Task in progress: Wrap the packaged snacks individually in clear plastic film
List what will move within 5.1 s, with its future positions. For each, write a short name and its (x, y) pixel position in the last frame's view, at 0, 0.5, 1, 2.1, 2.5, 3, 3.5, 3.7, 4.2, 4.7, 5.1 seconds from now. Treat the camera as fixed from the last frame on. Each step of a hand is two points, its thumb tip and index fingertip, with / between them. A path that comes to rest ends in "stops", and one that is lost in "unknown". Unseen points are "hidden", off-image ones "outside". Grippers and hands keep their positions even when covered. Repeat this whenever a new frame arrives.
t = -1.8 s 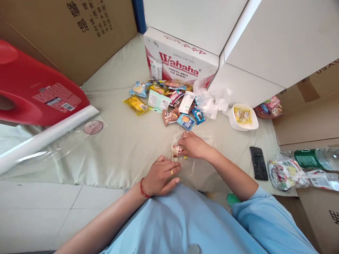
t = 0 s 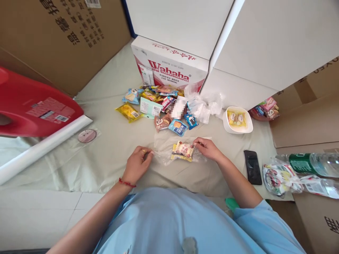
clear plastic film piece: (177, 152) (177, 148) (182, 147) (177, 145) (180, 147) (182, 147) (182, 145) (180, 146) (181, 146) (180, 151) (180, 154)
left hand: (152, 152)/(151, 154) (173, 172)/(182, 170) (176, 151)/(178, 142) (171, 155)/(175, 154) (176, 147)/(175, 149) (176, 155)/(183, 151) (180, 159)/(188, 154) (180, 160)/(189, 155) (180, 159)/(188, 155) (179, 161)/(187, 158) (159, 146)/(157, 140)
right hand: (194, 144)/(194, 147) (191, 145)/(187, 146) (185, 141)/(186, 142) (180, 143)/(179, 145) (182, 144)/(185, 149) (185, 147)/(184, 149) (185, 132)/(189, 127) (182, 138)/(185, 133) (183, 140)/(184, 139) (185, 159)/(177, 154) (183, 164)/(174, 160)

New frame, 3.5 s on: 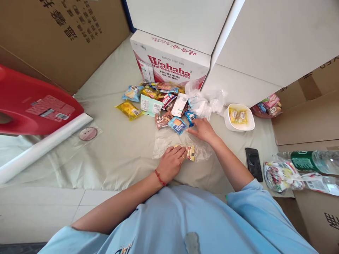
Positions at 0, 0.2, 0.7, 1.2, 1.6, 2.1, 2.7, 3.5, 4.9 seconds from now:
yellow and cream snack packet: (188, 152) (187, 152) (186, 152) (182, 149) (184, 152) (185, 151) (186, 152) (182, 147) (239, 125)
clear plastic film piece: (183, 143) (182, 143) (183, 144) (182, 149) (181, 152) (188, 153) (192, 156) (181, 147) (239, 125)
left hand: (181, 156)/(189, 152) (182, 157)/(190, 153) (182, 157)/(189, 152) (180, 158)/(188, 156) (160, 144)/(159, 138) (179, 154)/(180, 155) (183, 162)/(193, 157) (159, 157)/(165, 156) (160, 156)/(160, 156)
right hand: (186, 130)/(190, 125) (183, 136)/(186, 131) (184, 138)/(185, 137) (186, 157)/(178, 152) (184, 162)/(175, 158) (182, 161)/(175, 159) (202, 159)/(203, 159) (171, 158)/(171, 149) (241, 130)/(243, 128)

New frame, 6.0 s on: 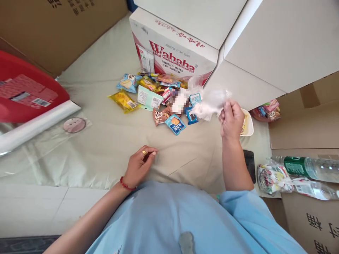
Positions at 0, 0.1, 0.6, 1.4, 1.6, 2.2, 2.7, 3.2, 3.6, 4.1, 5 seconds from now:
clear plastic film piece: (216, 97) (204, 131) (187, 150) (182, 151) (182, 152) (187, 150) (183, 146) (186, 143) (177, 147) (175, 156) (180, 156)
left hand: (156, 152)/(158, 153) (162, 149)/(165, 151) (186, 153)/(180, 154) (175, 142)/(170, 149) (171, 143)/(165, 141) (189, 149)/(185, 154) (161, 132)/(159, 138) (161, 129)/(159, 136) (157, 132)/(155, 139) (153, 130)/(152, 135) (155, 158)/(158, 163)
right hand: (221, 104)/(215, 106) (211, 123)/(207, 127) (193, 152)/(195, 138) (189, 152)/(189, 153) (193, 151)/(194, 152) (190, 152)/(190, 154) (210, 145)/(212, 150) (198, 153)/(201, 149) (179, 156)/(177, 157) (199, 138)/(203, 140) (200, 152)/(196, 149)

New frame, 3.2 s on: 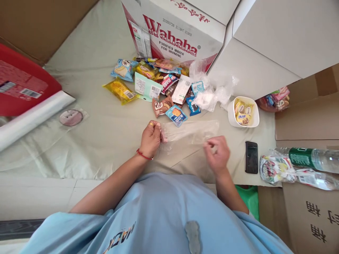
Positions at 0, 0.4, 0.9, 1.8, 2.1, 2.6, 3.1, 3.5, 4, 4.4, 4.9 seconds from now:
clear plastic film piece: (188, 135) (178, 139) (177, 149) (182, 148) (188, 144) (187, 148) (182, 151) stops
red and white snack packet: (169, 83) (169, 83) (169, 83) (169, 83) (169, 83) (169, 83) (169, 83) (169, 83) (169, 88) (172, 74) (190, 151)
left hand: (161, 121)/(159, 128) (157, 124)/(156, 132) (153, 122)/(152, 128) (157, 150)/(160, 155) (174, 142)/(165, 148) (158, 157)/(159, 160) (156, 157)/(153, 164) (155, 157)/(166, 149) (155, 158)/(168, 153) (162, 155)/(167, 153) (158, 158)/(170, 148)
right hand: (201, 145)/(203, 141) (181, 148)/(179, 149) (202, 130)/(206, 132) (203, 144)/(198, 141) (186, 169)/(179, 164) (195, 117)/(191, 118) (186, 100)/(177, 91) (179, 86)/(171, 79) (179, 88)/(172, 82) (180, 81)/(177, 71) (192, 148)/(185, 147)

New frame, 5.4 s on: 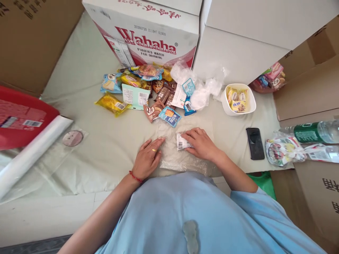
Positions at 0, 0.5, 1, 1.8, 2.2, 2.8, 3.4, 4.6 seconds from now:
clear plastic film piece: (180, 150) (185, 151) (186, 143) (184, 136) (185, 139) (188, 143) (187, 145) (188, 141)
left hand: (160, 151)/(166, 138) (162, 168)/(166, 153) (162, 152)/(155, 154) (184, 150)/(192, 145) (183, 150)/(191, 145) (177, 158)/(190, 153) (172, 145)/(168, 145) (186, 154)/(194, 147)
right hand: (186, 150)/(180, 136) (199, 176)/(194, 159) (207, 151)/(203, 150) (192, 124)/(189, 123) (179, 128)/(179, 125) (185, 148)/(182, 147) (185, 159)/(179, 151) (195, 142)/(194, 142)

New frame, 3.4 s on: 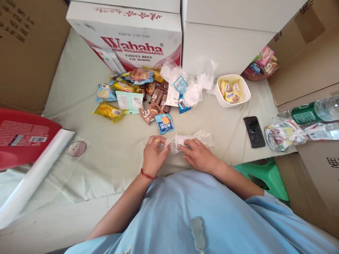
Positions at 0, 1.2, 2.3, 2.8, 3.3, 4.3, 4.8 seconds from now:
clear plastic film piece: (185, 142) (186, 138) (258, 76) (233, 86) (236, 85) stops
red and white snack packet: (183, 143) (184, 138) (258, 76) (233, 86) (236, 85) stops
clear plastic film piece: (193, 95) (193, 95) (193, 95) (193, 95) (192, 94) (182, 134) (176, 135)
left hand: (170, 143)/(166, 144) (186, 150)/(193, 142) (141, 165)/(144, 161) (142, 165)/(145, 160) (142, 165)/(145, 160) (171, 138)/(169, 136) (166, 141)/(164, 128)
right hand: (185, 155)/(178, 148) (192, 137)/(191, 138) (270, 69)/(263, 69) (236, 76)/(233, 73) (200, 92)/(198, 85) (184, 134)/(186, 130) (177, 147)/(180, 137)

